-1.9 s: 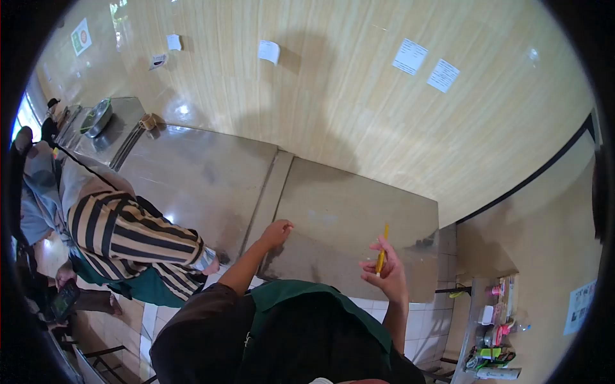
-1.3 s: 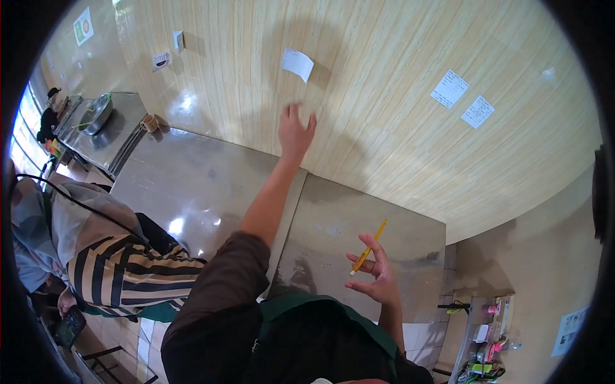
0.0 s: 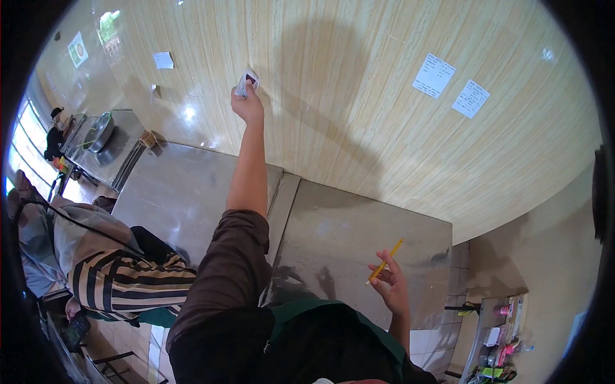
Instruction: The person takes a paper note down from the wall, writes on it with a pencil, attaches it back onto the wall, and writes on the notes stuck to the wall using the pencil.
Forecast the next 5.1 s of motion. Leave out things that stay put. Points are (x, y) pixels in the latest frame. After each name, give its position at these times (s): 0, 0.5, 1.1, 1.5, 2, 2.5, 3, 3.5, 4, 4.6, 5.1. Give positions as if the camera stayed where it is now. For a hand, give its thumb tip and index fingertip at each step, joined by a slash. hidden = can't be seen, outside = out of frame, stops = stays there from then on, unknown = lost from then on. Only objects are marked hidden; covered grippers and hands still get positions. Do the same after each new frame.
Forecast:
yellow pencil: (385, 262) (421, 270) (510, 234) (531, 165) (522, 134) (522, 131) (528, 130) (525, 134) (525, 123) (511, 141) (531, 172)
white paper note: (247, 82) (328, 154) (501, 206) (516, 154) (511, 130) stops
left hand: (249, 80)/(248, 84) (340, 139)/(336, 134) (492, 225)/(507, 215) (489, 147)/(501, 141) (482, 138)/(501, 132) stops
right hand: (371, 282)/(387, 251) (406, 271)/(411, 258) (501, 222)/(498, 218) (527, 161)/(524, 158) (519, 134)/(518, 129) (518, 125)/(529, 129) (522, 126)/(523, 133) (519, 130)/(523, 137) (518, 120)/(525, 127) (504, 132)/(527, 137) (531, 164)/(520, 168)

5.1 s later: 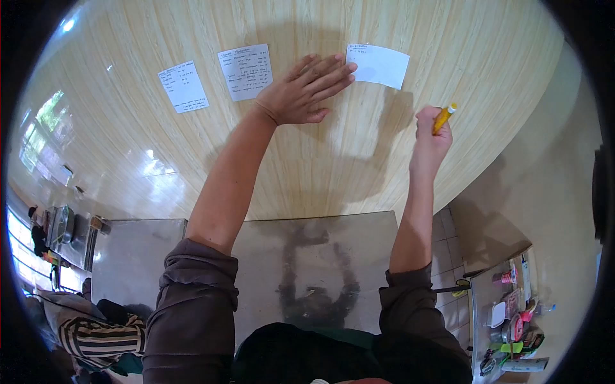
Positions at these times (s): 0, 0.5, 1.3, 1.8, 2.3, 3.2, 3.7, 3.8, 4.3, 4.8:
yellow pencil: (442, 120) (457, 138) (397, 97) (374, 110) (374, 107) (375, 107) stops
right hand: (433, 105)/(417, 124) (501, 139)/(452, 149) (369, 79)/(373, 79) (352, 78)/(360, 84) (351, 77)/(360, 82) (352, 76)/(360, 82) (353, 76)/(362, 82) (353, 75)/(362, 82) (356, 76)/(364, 82) (359, 76)/(366, 82)

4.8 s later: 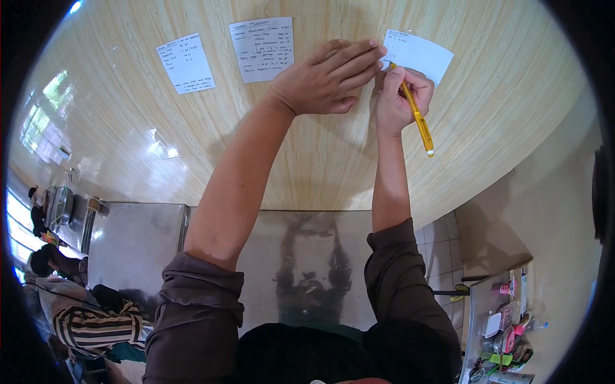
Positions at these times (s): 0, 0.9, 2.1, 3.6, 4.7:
yellow pencil: (414, 108) (415, 113) (410, 118) (450, 351) (502, 294)
left hand: (354, 96)/(377, 63) (351, 96)/(377, 62) (351, 95)/(377, 64) (369, 311)/(365, 305) (470, 261)/(465, 257)
right hand: (395, 68)/(403, 76) (403, 74)/(409, 82) (391, 79)/(398, 86) (443, 346)/(445, 347) (497, 285)/(497, 288)

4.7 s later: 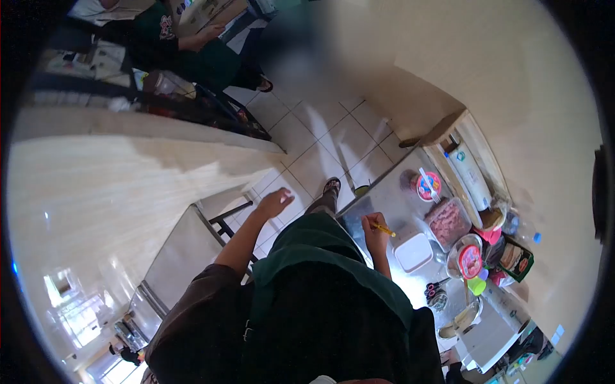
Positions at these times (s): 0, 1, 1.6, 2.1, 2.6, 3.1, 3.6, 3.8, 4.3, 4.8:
yellow pencil: (382, 228) (382, 267) (267, 315) (186, 332) (104, 327) (74, 304) (75, 297) stops
left hand: (293, 199)/(288, 193) (286, 261)/(287, 259) (253, 332)/(255, 328) (151, 325)/(150, 322) (74, 318)/(75, 320) stops
right hand: (364, 218)/(367, 220) (361, 263)/(366, 262) (259, 318)/(263, 315) (180, 331)/(181, 329) (99, 322)/(99, 321) (66, 300)/(66, 297) (65, 290)/(67, 290) stops

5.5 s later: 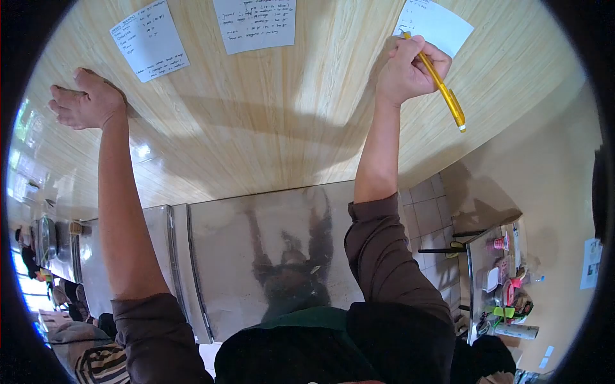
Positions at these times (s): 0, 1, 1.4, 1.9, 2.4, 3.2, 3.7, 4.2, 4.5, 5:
right hand: (412, 36)/(418, 46) (420, 40)/(426, 51) (424, 42)/(427, 52) (422, 40)/(424, 50) (413, 41)/(417, 51) (414, 42)/(418, 52) (418, 43)/(421, 53) (409, 41)/(413, 50) stops

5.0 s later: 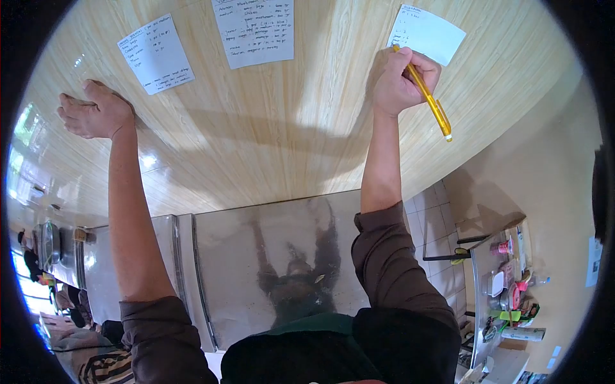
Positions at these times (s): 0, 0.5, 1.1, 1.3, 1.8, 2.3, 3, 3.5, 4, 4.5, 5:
yellow pencil: (426, 91) (428, 92) (429, 92) (429, 93) (432, 94) (431, 94) (447, 102) (459, 72) (478, 77) (477, 81) (468, 77)
right hand: (403, 48)/(408, 58) (406, 50)/(413, 60) (405, 50)/(411, 61) (406, 49)/(411, 61) (408, 50)/(413, 63) (409, 51)/(414, 63) (432, 59)/(435, 72) (453, 32)/(463, 37) (470, 46)/(460, 48) (471, 51)/(456, 46) (452, 35)/(454, 47)

